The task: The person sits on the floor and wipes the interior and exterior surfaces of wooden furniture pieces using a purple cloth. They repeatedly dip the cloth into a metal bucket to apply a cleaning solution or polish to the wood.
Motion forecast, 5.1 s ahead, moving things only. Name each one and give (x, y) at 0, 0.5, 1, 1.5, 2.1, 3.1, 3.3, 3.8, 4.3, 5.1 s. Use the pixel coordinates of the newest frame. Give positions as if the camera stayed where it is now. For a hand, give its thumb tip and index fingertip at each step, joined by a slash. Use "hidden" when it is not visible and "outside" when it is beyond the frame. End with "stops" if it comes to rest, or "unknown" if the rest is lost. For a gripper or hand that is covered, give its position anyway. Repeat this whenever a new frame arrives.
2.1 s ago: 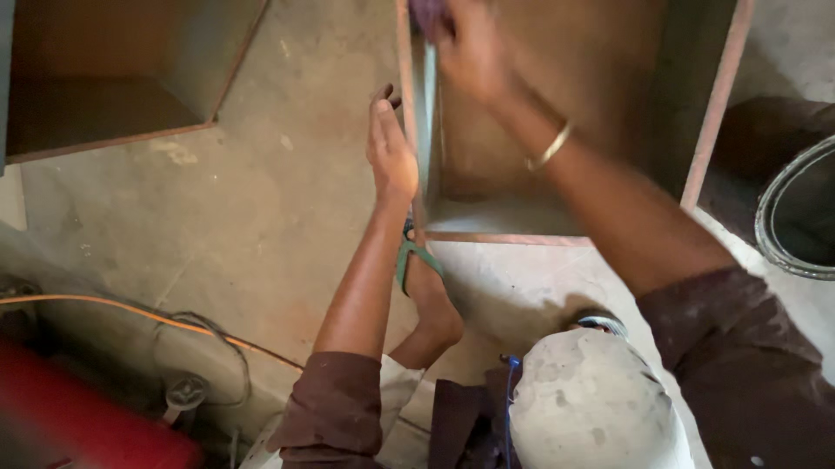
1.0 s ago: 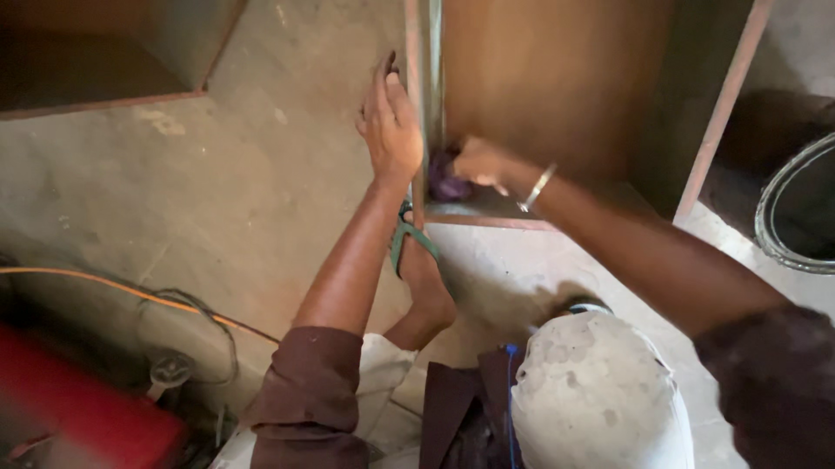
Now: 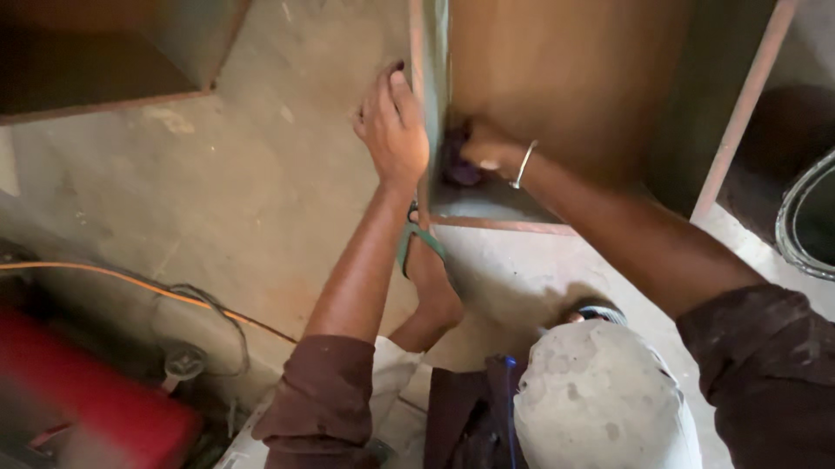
purple cloth: (458, 158) (450, 166) (447, 174) outside (501, 150) (634, 193) (620, 161) (666, 201) (585, 211) hidden
left hand: (396, 80)/(398, 61) (400, 80)/(393, 60) (394, 71)/(389, 55) (383, 69)/(379, 54) (393, 66)/(390, 57) (445, 65)/(418, 19) (445, 65)/(414, 15) (448, 65)/(407, 25) (446, 61)/(391, 31) (443, 70)/(390, 36)
right hand: (464, 148)/(452, 133) (455, 155)/(454, 145) (452, 166)/(449, 160) outside (521, 168)/(506, 162) (661, 212)/(637, 191) (629, 169)/(614, 155) (684, 212)/(651, 203) (628, 223)/(562, 213) (574, 172)/(559, 166)

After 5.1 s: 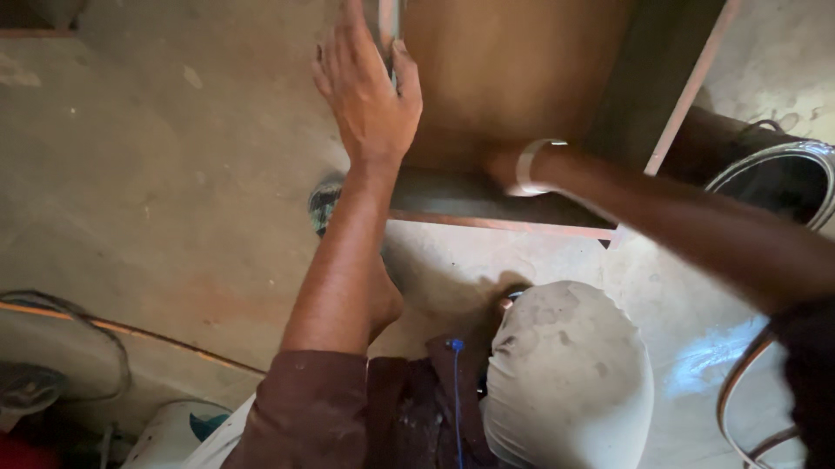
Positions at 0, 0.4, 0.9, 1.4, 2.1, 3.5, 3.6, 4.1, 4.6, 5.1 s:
purple cloth: hidden hidden (801, 212) (798, 244) (798, 238) hidden hidden hidden hidden hidden
left hand: (399, 47)/outside (407, 43)/outside (457, 88)/(464, 26) (460, 98)/(475, 12) (451, 101)/(457, 3) (506, 66)/(498, 14) (517, 65)/(501, 12) (515, 62)/(495, 29) (510, 59)/(495, 19) (500, 64)/(485, 29)
right hand: (502, 177)/(488, 172) (546, 199)/(525, 190) (793, 222)/(801, 204) outside/(819, 204) (823, 232)/(821, 219) (635, 148)/(642, 133) (660, 64)/(670, 48) (633, 50)/(642, 34) (609, 48)/(616, 35) (585, 84)/(589, 75)

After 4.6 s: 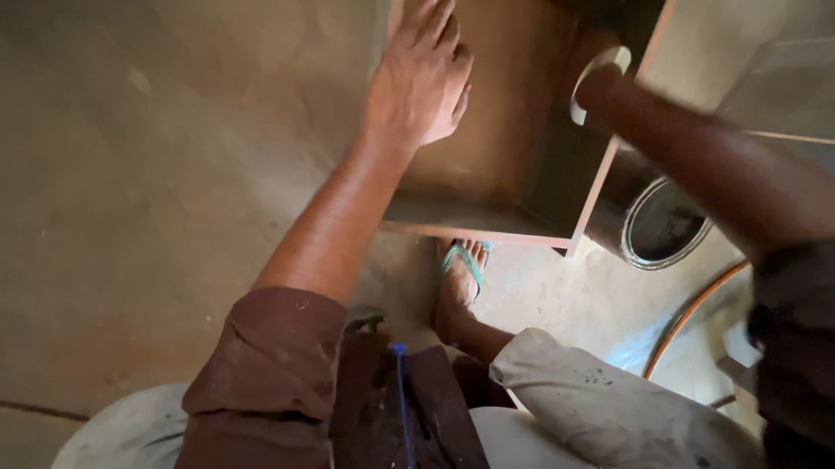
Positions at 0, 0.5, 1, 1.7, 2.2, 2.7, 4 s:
purple cloth: hidden hidden (512, 148) (546, 35) (456, 7) hidden (453, 131)
left hand: (470, 86)/(457, 51) (462, 90)/(448, 59) (459, 77)/(445, 55) (463, 74)/(450, 58) (399, 40)/outside (406, 29)/outside (432, 63)/(420, 10)
right hand: (538, 91)/(541, 81) (520, 120)/(522, 113) (527, 135)/(528, 131) (547, 56)/(553, 39) (460, 37)/outside (381, 71)/(385, 56) (466, 149)/(446, 132)

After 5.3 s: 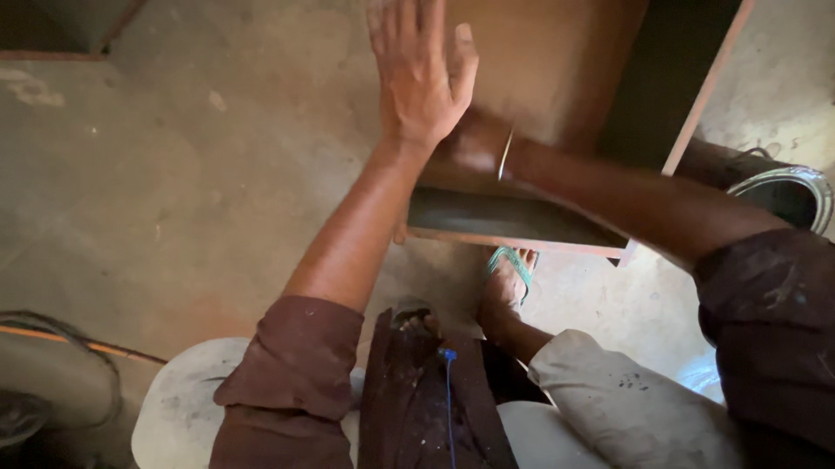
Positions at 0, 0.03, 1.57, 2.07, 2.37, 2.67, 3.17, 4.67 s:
purple cloth: hidden hidden (537, 170) (534, 142) (536, 58) (473, 132) hidden (764, 264)
wooden drawer with green sides: (555, 104) (555, 104) (555, 104) (555, 104) (555, 104) (555, 104) (555, 104) (559, 67)
left hand: (462, 34)/outside (462, 32)/outside (483, 35)/outside (482, 34)/outside (483, 36)/outside (482, 38)/outside (463, 22)/outside (665, 117)/(660, 57)
right hand: (440, 124)/(427, 109) (436, 150)/(420, 135) (541, 184)/(533, 174) (522, 147)/(517, 131) (531, 78)/(525, 59) (487, 135)/(481, 124) (438, 103)/(430, 82) (786, 239)/(771, 234)

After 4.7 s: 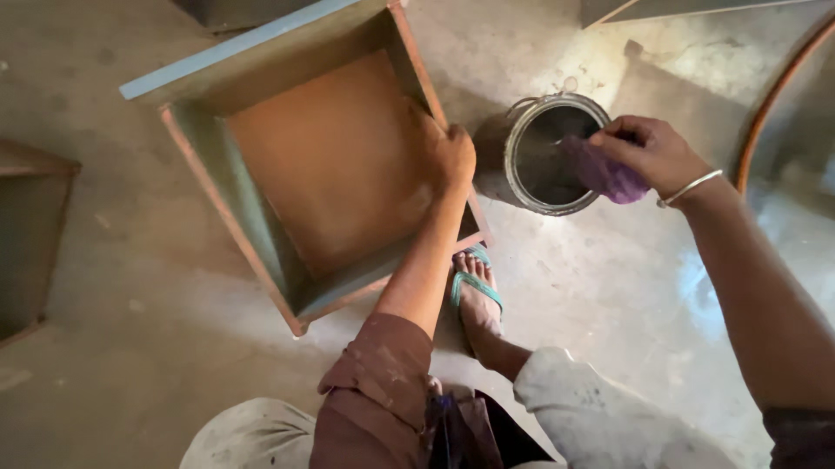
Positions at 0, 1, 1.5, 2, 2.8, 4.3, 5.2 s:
purple cloth: (608, 169) (545, 154) (566, 178) (504, 230) (463, 60) outside (407, 113)
wooden drawer with green sides: (326, 167) (320, 155) (361, 161) (361, 151) (368, 159) (343, 167) (353, 158)
left hand: (452, 123)/(408, 96) (418, 152)/(403, 109) (446, 178)/(431, 116) (428, 165)/(414, 127) (417, 155)/(418, 135) (400, 146)/(402, 135) (310, 141)/(409, 124)
right hand: (599, 142)/(595, 143) (547, 165)/(544, 155) (569, 154)/(568, 138) (526, 238)/(498, 191) (475, 84)/(463, 37) outside (438, 155)/(416, 119)

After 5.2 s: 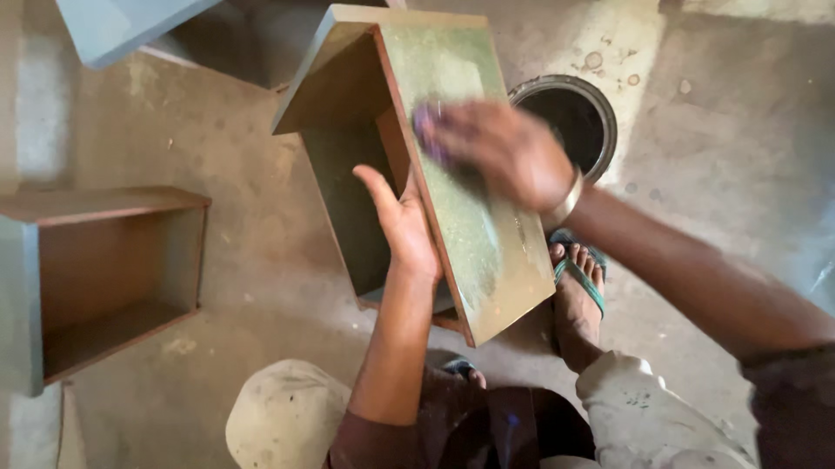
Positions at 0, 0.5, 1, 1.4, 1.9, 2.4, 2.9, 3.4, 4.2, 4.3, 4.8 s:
purple cloth: (433, 133) (530, 290) (529, 281) (484, 137) (519, 272) (461, 231) (378, 28) (535, 239) (604, 116) (604, 105) (592, 102)
wooden drawer with green sides: (417, 176) (435, 172) (444, 167) (433, 167) (414, 161) (414, 165) (411, 172) (404, 163) (432, 155) (435, 152) (422, 172)
left hand: (361, 177)/(444, 140) (451, 158)/(457, 136) (452, 153)/(457, 132) (446, 157)/(459, 140) (429, 157)/(446, 139) (359, 168)/(443, 137) (362, 172)/(442, 142) (361, 151)/(422, 126) (363, 204)/(365, 200) (364, 203)/(368, 198) (356, 232)/(367, 226)
right hand: (476, 160)/(438, 138) (535, 312)/(521, 311) (537, 304)/(529, 290) (520, 163)/(486, 138) (509, 268)/(491, 258) (492, 253)/(460, 230) (438, 57)/(390, 24) (564, 264)/(532, 235) (629, 115)/(599, 82) (627, 100)/(594, 71) (599, 90)/(582, 84)

